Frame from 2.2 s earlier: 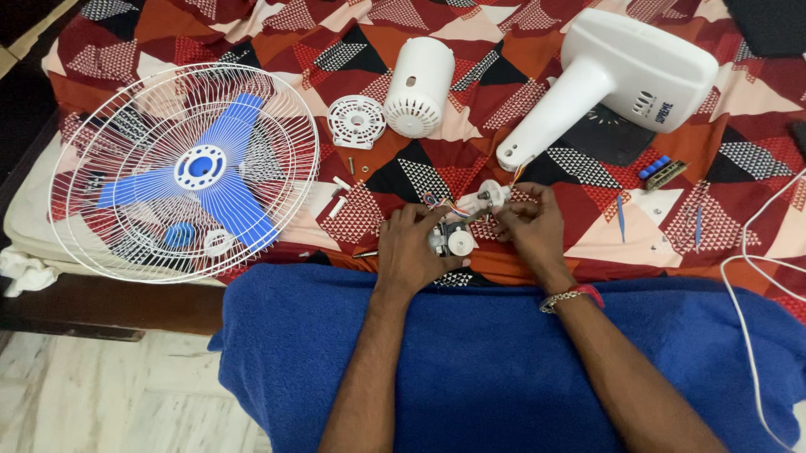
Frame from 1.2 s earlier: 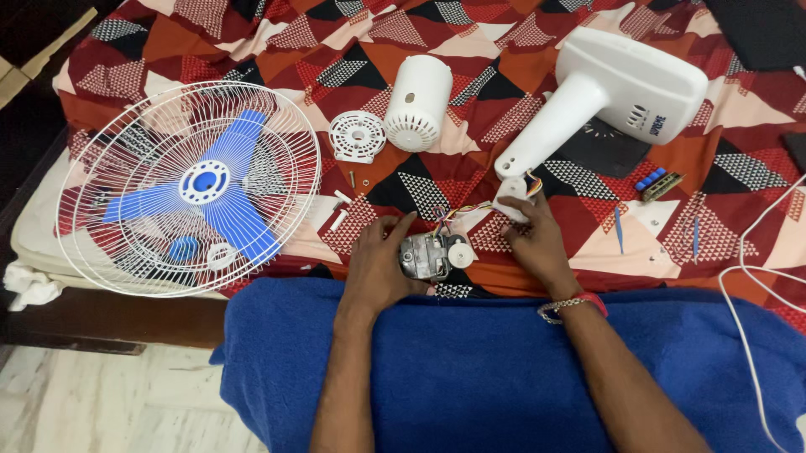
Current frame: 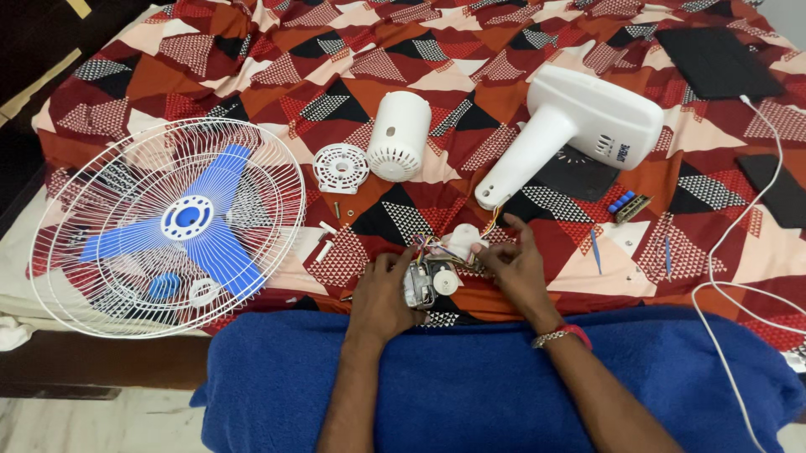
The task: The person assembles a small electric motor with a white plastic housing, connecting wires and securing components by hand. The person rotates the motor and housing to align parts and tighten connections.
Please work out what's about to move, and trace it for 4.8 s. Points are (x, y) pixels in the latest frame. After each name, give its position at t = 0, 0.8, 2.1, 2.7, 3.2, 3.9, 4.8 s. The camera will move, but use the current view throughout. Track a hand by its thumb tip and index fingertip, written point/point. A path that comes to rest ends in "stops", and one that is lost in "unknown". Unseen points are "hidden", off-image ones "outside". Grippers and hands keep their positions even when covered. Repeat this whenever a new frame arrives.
grey metal fan motor with wires: (427, 282) (370, 263) (395, 259) (405, 267) (402, 257) (401, 258) (411, 269)
small white plastic housing with metal link: (463, 242) (477, 233) (489, 227) (493, 224) (472, 237) (479, 229) (502, 226)
left hand: (423, 324)/(411, 249) (379, 285)/(354, 225) (404, 284)/(375, 233) (429, 294)/(385, 246) (425, 280)/(388, 250) (420, 278)/(387, 246) (421, 283)/(401, 250)
right hand: (478, 250)/(506, 220) (498, 235)/(519, 222) (498, 235)/(505, 227) (514, 231)/(505, 219) (490, 245)/(492, 215) (488, 243)/(496, 242) (504, 237)/(514, 244)

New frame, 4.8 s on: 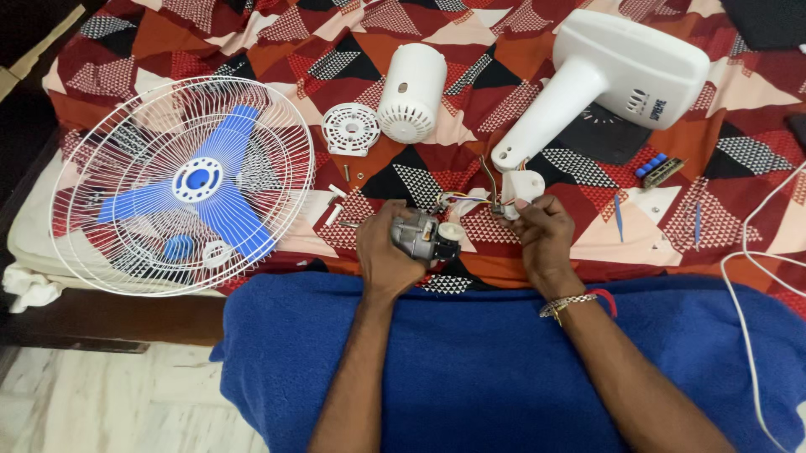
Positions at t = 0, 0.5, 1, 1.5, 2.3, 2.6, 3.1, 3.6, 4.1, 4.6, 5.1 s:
grey metal fan motor with wires: (422, 237) (415, 238) (416, 244) (429, 242) (446, 231) (460, 220) (448, 237) (432, 246) (408, 239) stops
small white plastic housing with metal link: (520, 191) (516, 201) (518, 206) (518, 206) (518, 206) (518, 206) (518, 206) (518, 206) (518, 206) (518, 206) (498, 212)
left hand: (431, 251)/(410, 217) (432, 276)/(385, 188) (421, 279)/(400, 215) (434, 270)/(410, 210) (366, 211)/(361, 195) (358, 228)/(371, 232) (375, 229)/(440, 225) (408, 230)/(408, 224) (370, 227)/(398, 214) stops
right hand: (522, 203)/(533, 212) (522, 212)/(527, 201) (461, 275)/(461, 234) (435, 275)/(441, 221) (468, 234)/(471, 227) (497, 212)/(488, 209) (484, 221)/(472, 228) (468, 228)/(460, 247) (558, 196)/(551, 198) (538, 192)/(537, 197) (497, 208)/(508, 212)

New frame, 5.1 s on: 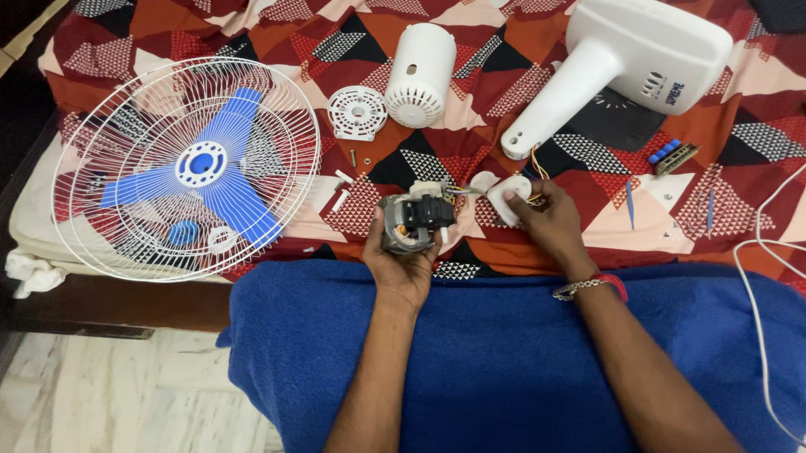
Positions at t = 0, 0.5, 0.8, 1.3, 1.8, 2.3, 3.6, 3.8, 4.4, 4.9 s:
grey metal fan motor with wires: (414, 220) (399, 225) (404, 234) (415, 238) (433, 225) (435, 235) (419, 231) stops
small white plastic housing with metal link: (509, 198) (543, 186) (547, 186) (546, 188) (546, 179) (543, 182) (529, 189) (531, 193) (514, 194) (494, 198)
left hand: (373, 211)/(405, 204) (356, 220)/(384, 195) (359, 240)/(389, 192) (389, 248)/(411, 192) (402, 207)/(418, 193) (419, 213)/(425, 204) (446, 242)/(414, 202) stops
right hand: (506, 195)/(517, 199) (567, 171)/(540, 173) (576, 174)/(547, 170) (574, 177)/(552, 168) (565, 177)/(549, 167) (553, 177)/(543, 175) (536, 196)/(543, 195) (546, 190)/(549, 198) (507, 220)/(537, 171) (494, 220)/(528, 196)

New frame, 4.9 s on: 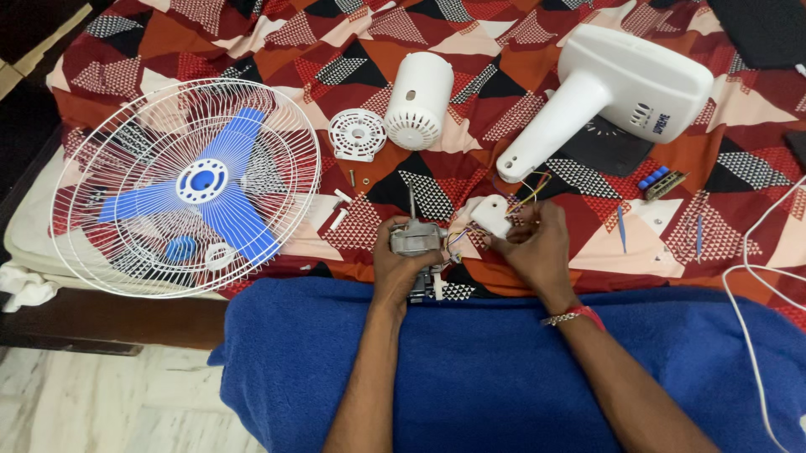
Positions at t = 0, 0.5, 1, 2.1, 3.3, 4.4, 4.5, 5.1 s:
grey metal fan motor with wires: (417, 247) (418, 247) (414, 247) (416, 241) (414, 252) (421, 240) (418, 242) (430, 227)
small white plastic housing with metal link: (491, 216) (494, 232) (479, 234) (492, 230) (509, 219) (487, 223) (485, 224) (508, 221)
left hand: (447, 258)/(412, 219) (446, 258)/(413, 220) (442, 257)/(410, 221) (451, 264)/(411, 216) (447, 247)/(387, 244) (456, 236)/(397, 243) (458, 237)/(398, 235) (470, 236)/(404, 205)
right hand: (489, 237)/(522, 214) (487, 238)/(503, 237) (492, 238)/(490, 236) (514, 217)/(501, 232) (527, 202)/(510, 213) (496, 220)/(488, 210) (496, 220)/(488, 212) (523, 216)/(493, 206)

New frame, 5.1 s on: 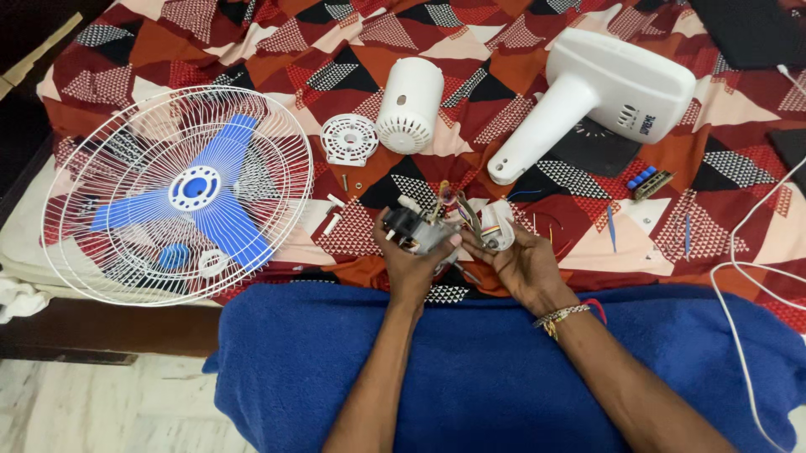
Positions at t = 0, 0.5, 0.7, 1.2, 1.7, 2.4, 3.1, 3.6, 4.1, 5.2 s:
grey metal fan motor with wires: (419, 232) (430, 241) (431, 250) (420, 238) (418, 235) (404, 246) stops
small white plastic housing with metal link: (495, 225) (543, 206) (538, 222) (524, 227) (518, 214) (517, 218) (503, 235) (476, 232) stops
left hand: (457, 241)/(392, 210) (422, 238)/(401, 221) (416, 239)/(432, 228) (449, 251)/(402, 218) (443, 240)/(408, 193) (527, 247)/(515, 202) (503, 264)/(491, 217) (471, 258)/(468, 206) (470, 258)/(465, 205) (456, 262)/(444, 212)
right hand: (509, 220)/(480, 211) (560, 197)/(549, 191) (551, 207)/(554, 202) (536, 215)/(527, 214) (547, 200)/(519, 200) (531, 210)/(534, 201) (567, 198)/(600, 188) (575, 192)/(637, 177) (549, 204)/(619, 206) (509, 212)/(495, 217)

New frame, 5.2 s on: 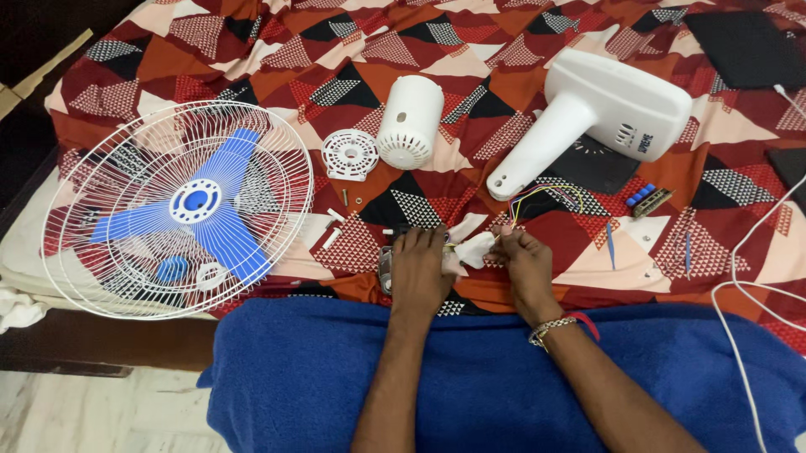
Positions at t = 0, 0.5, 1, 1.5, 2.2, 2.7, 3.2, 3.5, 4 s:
left hand: (453, 276)/(441, 227) (442, 257)/(429, 227) (446, 250)/(436, 231) (426, 245)/(428, 220) (430, 244)/(431, 229) (433, 245)/(432, 221) (437, 246)/(431, 218) (473, 273)/(449, 218) (471, 269)/(447, 224)
right hand: (505, 228)/(491, 232) (502, 230)/(493, 245) (479, 233)/(473, 252) (476, 238)/(471, 251) (481, 239)/(477, 252) (488, 230)/(481, 248) (488, 224)/(485, 242) (497, 221)/(485, 238) (493, 218)/(483, 238)

